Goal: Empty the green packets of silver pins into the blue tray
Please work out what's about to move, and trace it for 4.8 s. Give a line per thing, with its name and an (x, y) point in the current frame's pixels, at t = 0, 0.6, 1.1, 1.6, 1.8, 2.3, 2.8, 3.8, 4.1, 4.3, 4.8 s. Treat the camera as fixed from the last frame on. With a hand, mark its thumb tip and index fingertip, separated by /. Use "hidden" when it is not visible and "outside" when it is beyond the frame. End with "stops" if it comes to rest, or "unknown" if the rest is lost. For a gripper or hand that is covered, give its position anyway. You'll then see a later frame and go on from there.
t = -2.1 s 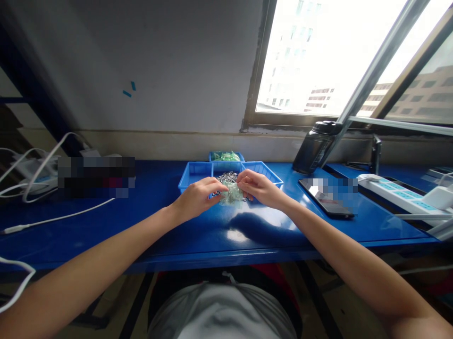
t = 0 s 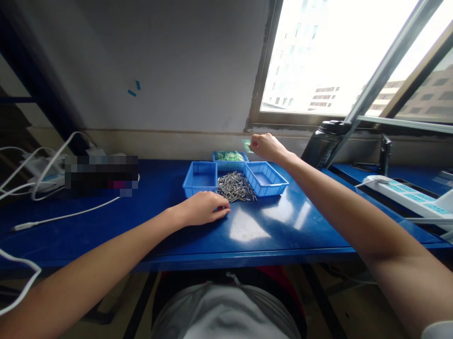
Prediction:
small green packet: (239, 165) (237, 154) hidden hidden hidden hidden hidden hidden hidden hidden hidden
left hand: (227, 211)/(227, 214) (227, 213)/(227, 215) (229, 213)/(229, 214) (226, 193)/(226, 190) (223, 190)/(222, 184) (222, 191)/(223, 189) (223, 192)/(224, 191) (224, 192)/(226, 190) (223, 191)/(226, 190) (223, 190)/(226, 190) (223, 190)/(226, 186)

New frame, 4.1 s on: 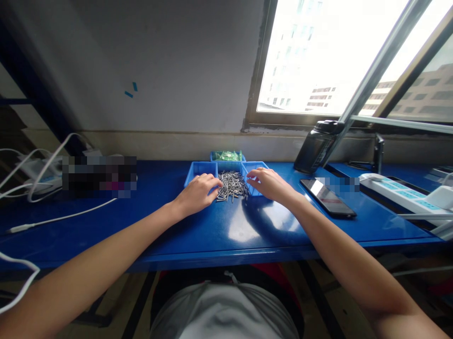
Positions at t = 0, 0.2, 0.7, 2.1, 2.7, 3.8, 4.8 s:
left hand: (219, 190)/(222, 189) (219, 189)/(222, 189) (219, 189)/(222, 185) (223, 207)/(224, 208) (225, 209)/(220, 210) (229, 208)/(225, 209) (230, 208)/(225, 210)
right hand: (248, 180)/(247, 179) (248, 180)/(247, 179) (239, 185)/(235, 185) (231, 209)/(231, 209) (229, 208)/(230, 208) (236, 208)/(233, 210) (236, 208)/(234, 211)

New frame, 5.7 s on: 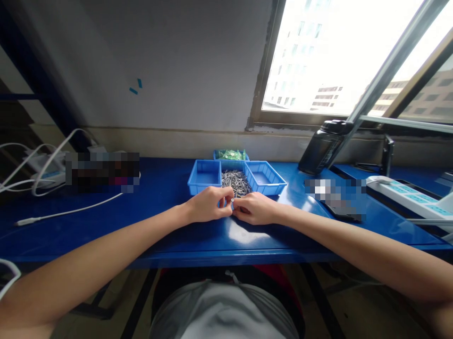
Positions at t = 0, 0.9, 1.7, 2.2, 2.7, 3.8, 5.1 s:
right hand: (236, 213)/(239, 214) (240, 208)/(240, 211) (237, 209)/(239, 211) (239, 205)/(239, 208) stops

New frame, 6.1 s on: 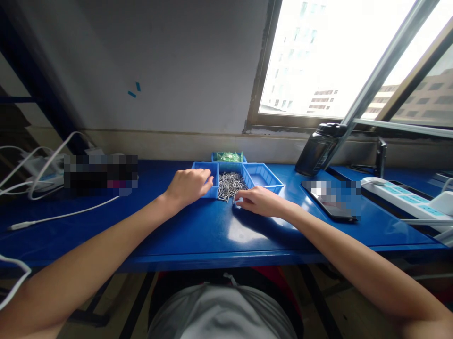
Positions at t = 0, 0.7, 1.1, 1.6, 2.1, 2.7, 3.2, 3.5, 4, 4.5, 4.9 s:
left hand: (212, 179)/(205, 181) (225, 207)/(223, 206) (223, 205)/(224, 203) (221, 203)/(221, 204) (226, 208)/(220, 207) (226, 208)/(222, 208) (225, 207)/(222, 208) (225, 207)/(223, 208) (225, 207)/(222, 208) (226, 207)/(225, 205) (227, 209)/(226, 208)

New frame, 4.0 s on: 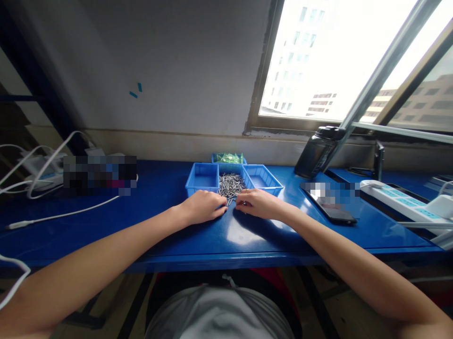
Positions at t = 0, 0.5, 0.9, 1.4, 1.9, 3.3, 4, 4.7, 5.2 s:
right hand: (238, 208)/(237, 209) (241, 205)/(237, 207) (241, 205)/(235, 208) (239, 208)/(234, 211) (238, 208)/(233, 210) (238, 207)/(227, 204) (240, 206)/(227, 205) (238, 210)/(234, 211) (236, 209)/(233, 211)

